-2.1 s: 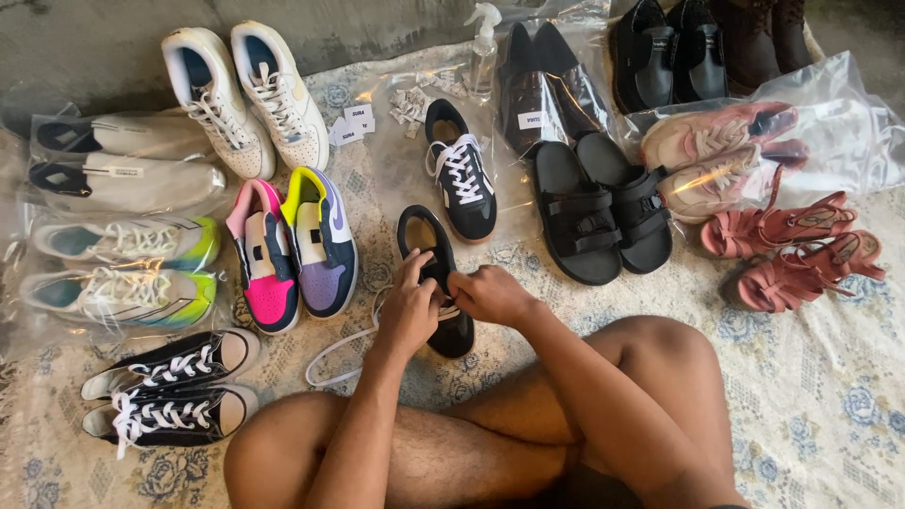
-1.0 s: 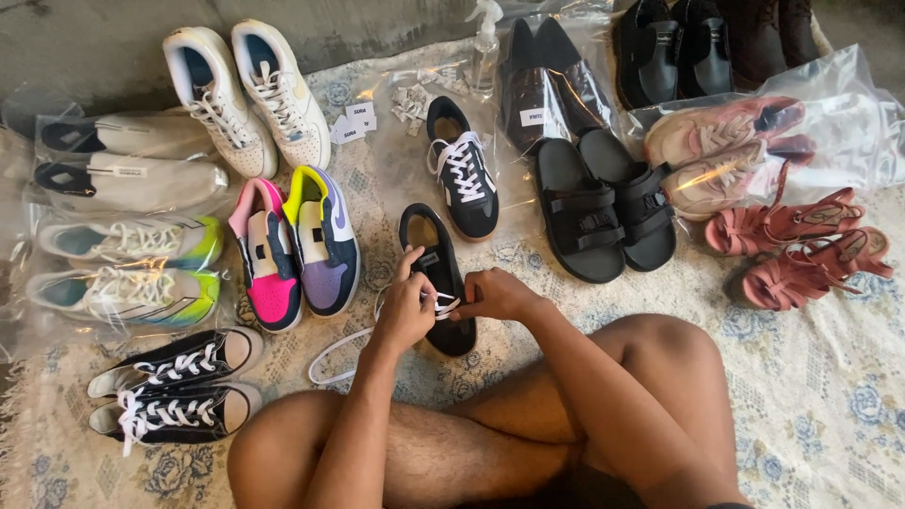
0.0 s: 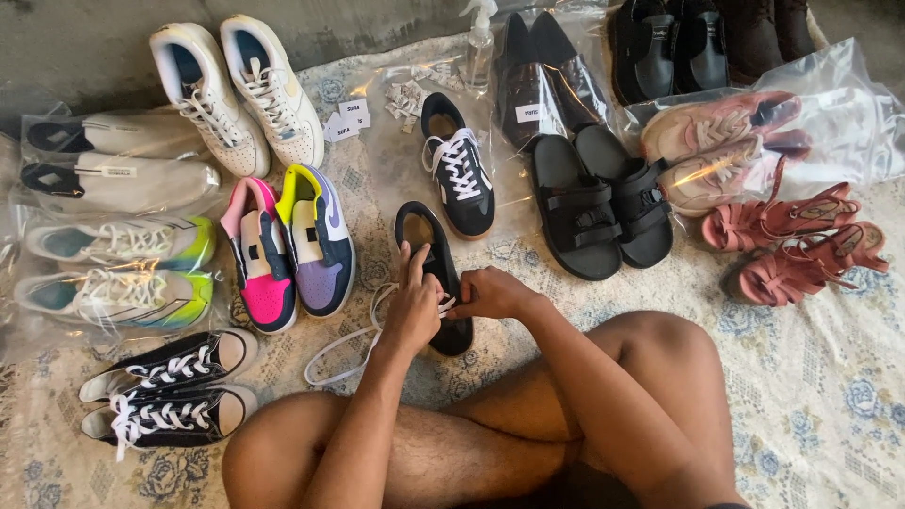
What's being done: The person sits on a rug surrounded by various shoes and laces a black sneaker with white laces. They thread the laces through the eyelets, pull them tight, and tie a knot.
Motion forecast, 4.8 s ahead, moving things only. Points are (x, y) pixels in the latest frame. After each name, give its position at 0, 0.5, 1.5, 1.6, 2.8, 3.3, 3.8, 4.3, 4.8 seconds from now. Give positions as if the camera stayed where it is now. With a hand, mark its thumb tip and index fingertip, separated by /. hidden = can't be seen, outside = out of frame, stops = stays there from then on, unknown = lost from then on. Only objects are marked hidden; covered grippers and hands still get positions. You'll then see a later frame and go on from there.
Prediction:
white shoelace: (447, 305) (441, 306) (445, 272) (441, 274) (447, 276) (440, 308) stops
left hand: (438, 291)/(433, 296) (433, 298)/(416, 293) (389, 274)/(392, 295) (359, 273)/(369, 295) (437, 270)/(437, 287) (448, 284)/(435, 290) (432, 303)/(415, 301) (425, 308)/(417, 304) (434, 304)/(425, 310)
right hand: (452, 319)/(469, 302) (450, 319)/(470, 302) (502, 248)/(517, 281) (505, 230)/(521, 285) (491, 256)/(505, 271) (447, 289)/(450, 287) (450, 308)/(464, 306) (460, 294)/(460, 304) (459, 302)/(462, 306)

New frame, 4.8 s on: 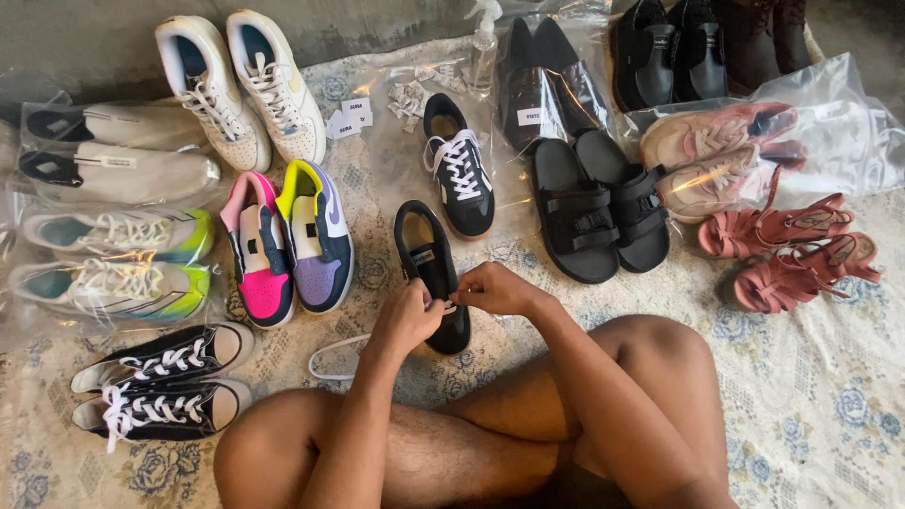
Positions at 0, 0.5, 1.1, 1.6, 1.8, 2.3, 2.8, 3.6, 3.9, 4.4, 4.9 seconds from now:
white shoelace: (447, 307) (442, 308) (442, 307) (432, 303) (435, 307) (441, 312) (440, 311) (439, 306) (422, 305) stops
left hand: (435, 303)/(425, 309) (432, 308)/(424, 318) (412, 281)/(414, 299) (291, 274)/(302, 297) (333, 286)/(337, 307) (433, 305)/(413, 301) (426, 315)/(420, 314) (400, 275)/(386, 311) (401, 268)/(393, 259) (421, 275)/(406, 239) (419, 284)/(411, 244)
right hand: (460, 302)/(463, 306) (458, 297)/(457, 298) (472, 276)/(467, 286) (545, 230)/(548, 260) (511, 259)/(538, 283) (448, 310)/(468, 298) (461, 300)/(464, 307) (477, 277)/(513, 292) (469, 271)/(479, 270) (420, 255)/(412, 240) (425, 263)/(421, 261)

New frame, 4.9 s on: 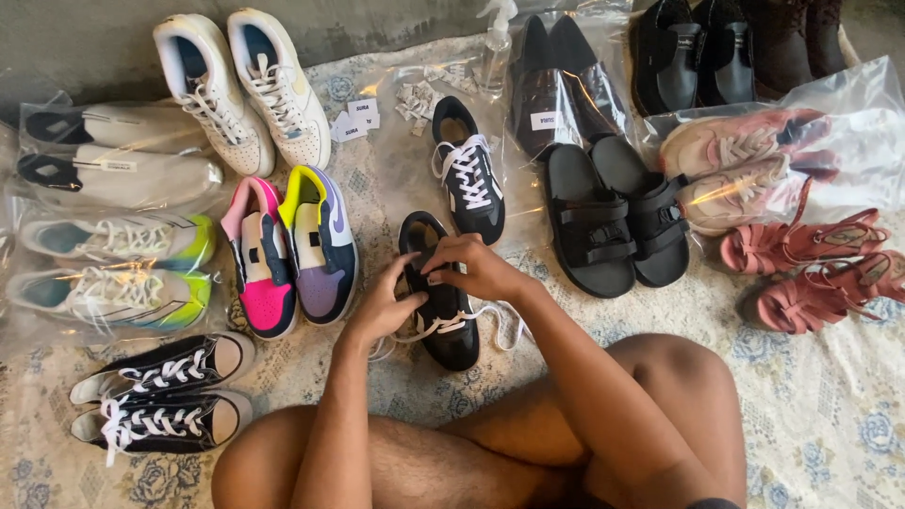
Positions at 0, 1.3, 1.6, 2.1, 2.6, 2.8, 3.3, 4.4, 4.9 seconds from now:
black sneaker with gum sole: (438, 291) (440, 293) (437, 295) (433, 288) (452, 265) (448, 248) (412, 254) (413, 251) (411, 284)
left hand: (423, 296)/(416, 254) (398, 245)/(393, 246) (397, 236)/(405, 243) (403, 242)/(377, 238) (450, 275)/(418, 232) (409, 243)/(406, 229) (415, 272)/(383, 226) (425, 276)/(396, 214) (361, 248)/(379, 249)
right hand: (430, 275)/(425, 274) (428, 297)/(456, 222) (408, 305)/(457, 233) (462, 280)/(453, 267) (489, 250)/(465, 254) (449, 266)/(487, 202) (416, 304)/(440, 234) (444, 279)/(444, 227) (441, 278)/(419, 244)

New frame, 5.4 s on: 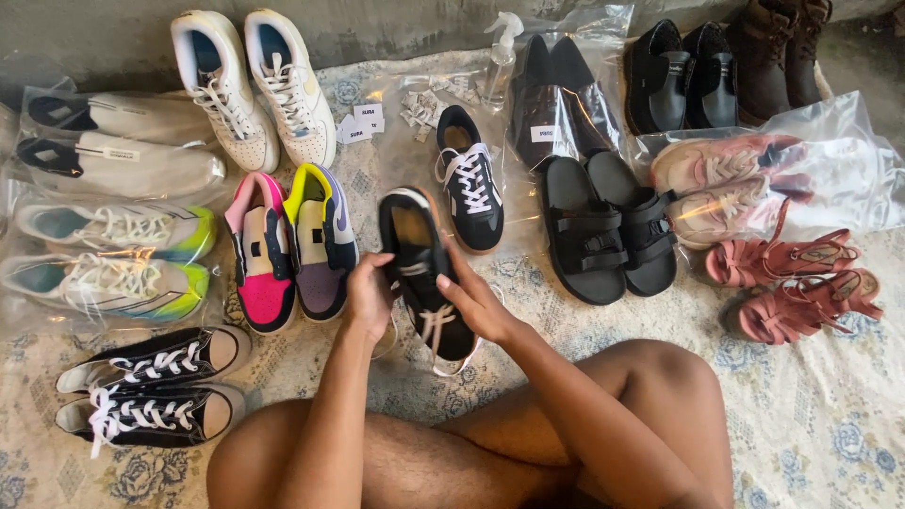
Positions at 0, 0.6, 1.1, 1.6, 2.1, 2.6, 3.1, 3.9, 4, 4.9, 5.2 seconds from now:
white shoelace: (437, 320) (437, 320) (438, 305) (441, 305) (441, 307) (448, 310) (476, 322) (460, 309) (462, 310) (455, 303) (450, 308)
left hand: (383, 254)/(394, 243) (442, 268)/(409, 241) (429, 318)/(415, 311) (438, 326)/(425, 320) (433, 318)/(425, 333) (448, 325)/(451, 336) (488, 355)/(498, 369) (338, 263)/(348, 283) (311, 261)/(325, 284) (444, 291)/(426, 287) (442, 301)/(427, 293)
right hand: (441, 278)/(444, 234) (427, 269)/(448, 230) (434, 313)/(446, 319) (439, 311)/(434, 320) (447, 310)/(434, 307) (476, 266)/(446, 281) (482, 257)/(450, 266) (521, 241)/(519, 261) (534, 240)/(528, 261) (471, 285)/(477, 282) (460, 310)/(474, 308)

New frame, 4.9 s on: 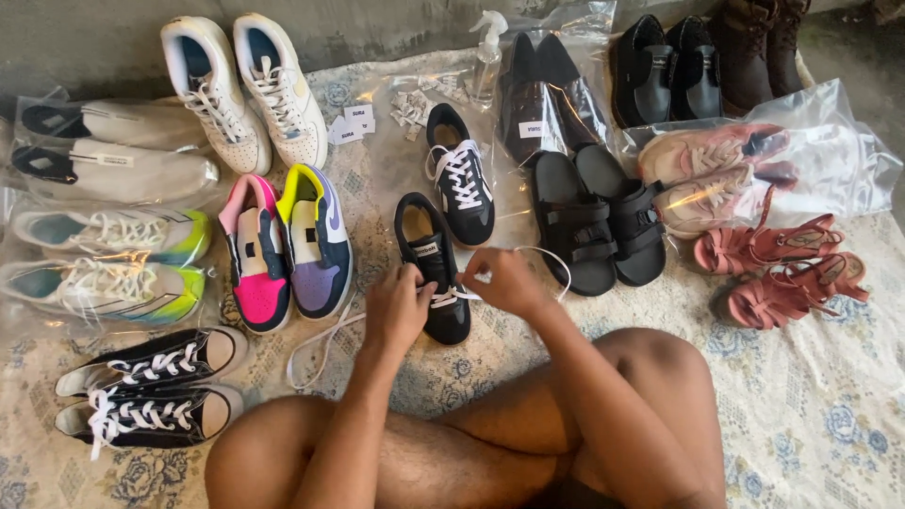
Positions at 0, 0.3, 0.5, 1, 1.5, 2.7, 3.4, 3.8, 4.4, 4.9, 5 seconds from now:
white shoelace: (445, 297) (442, 302) (442, 301) (439, 300) (439, 301) (424, 316) (454, 288) (428, 289) (436, 297) (429, 293) (415, 292)
left hand: (436, 287)/(419, 284) (436, 298)/(421, 291) (428, 312)/(421, 312) (413, 294)/(415, 310) (382, 370)/(370, 378) (545, 356)/(555, 350) (444, 273)/(462, 251) (343, 251)/(371, 235) (313, 263)/(338, 251) (350, 256)/(376, 248) (372, 258)/(399, 251)
right hand: (463, 281)/(469, 277) (453, 306)/(467, 303) (465, 296)/(467, 304) (483, 282)/(484, 294) (509, 262)/(518, 292) (383, 266)/(389, 278) (462, 292)/(458, 303) (486, 305)/(488, 317) (504, 318)/(505, 311) (438, 304)/(434, 276) (428, 308)/(422, 288)

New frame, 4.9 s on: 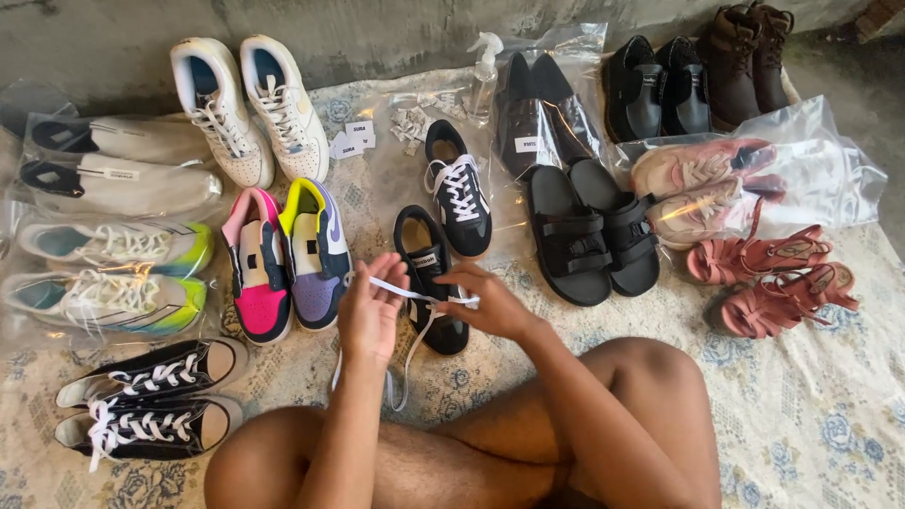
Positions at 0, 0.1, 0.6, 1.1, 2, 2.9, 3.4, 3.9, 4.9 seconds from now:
white shoelace: (430, 300) (416, 299) (418, 303) (435, 297) (441, 308) (424, 328) (431, 326) (447, 318) (442, 323)
left hand: (353, 264)/(379, 256) (374, 266)/(401, 259) (382, 263)/(411, 256) (377, 270)/(399, 269) (395, 281)/(396, 283) (412, 301)/(411, 299) (421, 308)/(418, 298) (416, 301)/(416, 293) (419, 298)/(421, 294)
right hand: (439, 311)/(435, 283) (429, 315)/(423, 295) (425, 315)/(420, 303) (487, 309)/(483, 320) (528, 322)/(528, 311) (429, 298)/(426, 289) (429, 298)/(425, 298) (456, 275)/(451, 268) (442, 290)/(429, 283)

